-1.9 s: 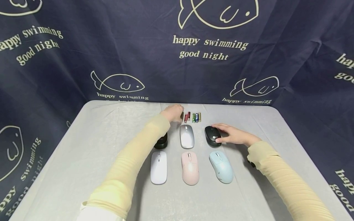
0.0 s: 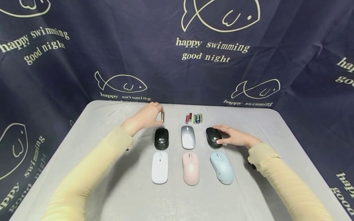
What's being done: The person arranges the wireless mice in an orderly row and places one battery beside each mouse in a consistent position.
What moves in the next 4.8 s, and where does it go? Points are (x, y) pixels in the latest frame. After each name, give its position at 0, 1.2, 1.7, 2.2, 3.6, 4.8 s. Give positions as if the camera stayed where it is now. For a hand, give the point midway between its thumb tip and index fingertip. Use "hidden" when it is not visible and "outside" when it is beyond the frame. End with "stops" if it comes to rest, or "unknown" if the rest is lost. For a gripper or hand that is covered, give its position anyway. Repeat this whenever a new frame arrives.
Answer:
gold and black battery: (163, 116) (150, 134) stops
left hand: (165, 118) (152, 135) (150, 139) (150, 139) (155, 132) (171, 117)

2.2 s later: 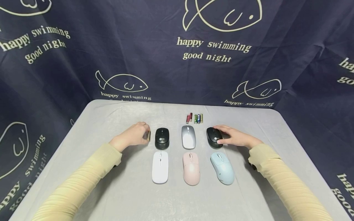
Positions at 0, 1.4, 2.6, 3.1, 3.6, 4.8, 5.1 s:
left hand: (151, 138) (155, 132) (171, 117) (181, 115) (187, 114) (191, 119) (191, 119)

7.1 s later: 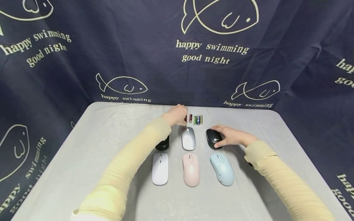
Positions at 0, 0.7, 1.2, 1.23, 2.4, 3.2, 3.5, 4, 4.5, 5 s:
red battery: (186, 118) (180, 118) (175, 119) (175, 119) (166, 125) (158, 131) (155, 135) (151, 140) (148, 146) (146, 155)
left hand: (189, 119) (183, 117) (178, 120) (177, 121) (168, 127) (161, 133) (157, 135) (153, 141) (151, 148) (148, 156)

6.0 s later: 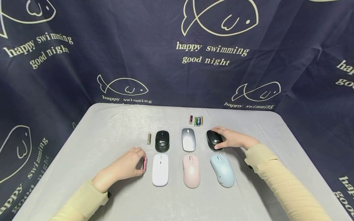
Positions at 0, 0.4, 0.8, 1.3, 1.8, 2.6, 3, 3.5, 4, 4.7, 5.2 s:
left hand: (146, 167) (147, 166) (147, 164) (152, 153) (157, 144) (165, 133) (170, 127) (174, 123) (178, 121) (182, 118) (187, 120)

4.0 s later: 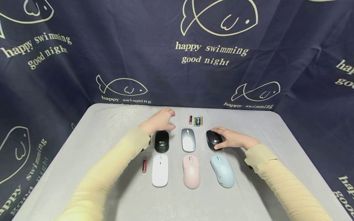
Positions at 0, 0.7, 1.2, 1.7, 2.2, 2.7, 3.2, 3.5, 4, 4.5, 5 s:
left hand: (177, 121) (182, 119) (186, 120) (191, 121) (194, 120) (194, 120) (193, 120) (193, 121) (191, 120) (190, 122) (190, 123)

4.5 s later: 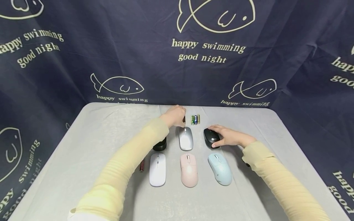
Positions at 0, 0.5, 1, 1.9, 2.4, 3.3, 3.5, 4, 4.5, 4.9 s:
dark red battery: (184, 119) (184, 121) (180, 122) (174, 127) (177, 134) (174, 138) stops
left hand: (187, 120) (187, 122) (183, 123) (176, 129) (180, 135) (178, 138) stops

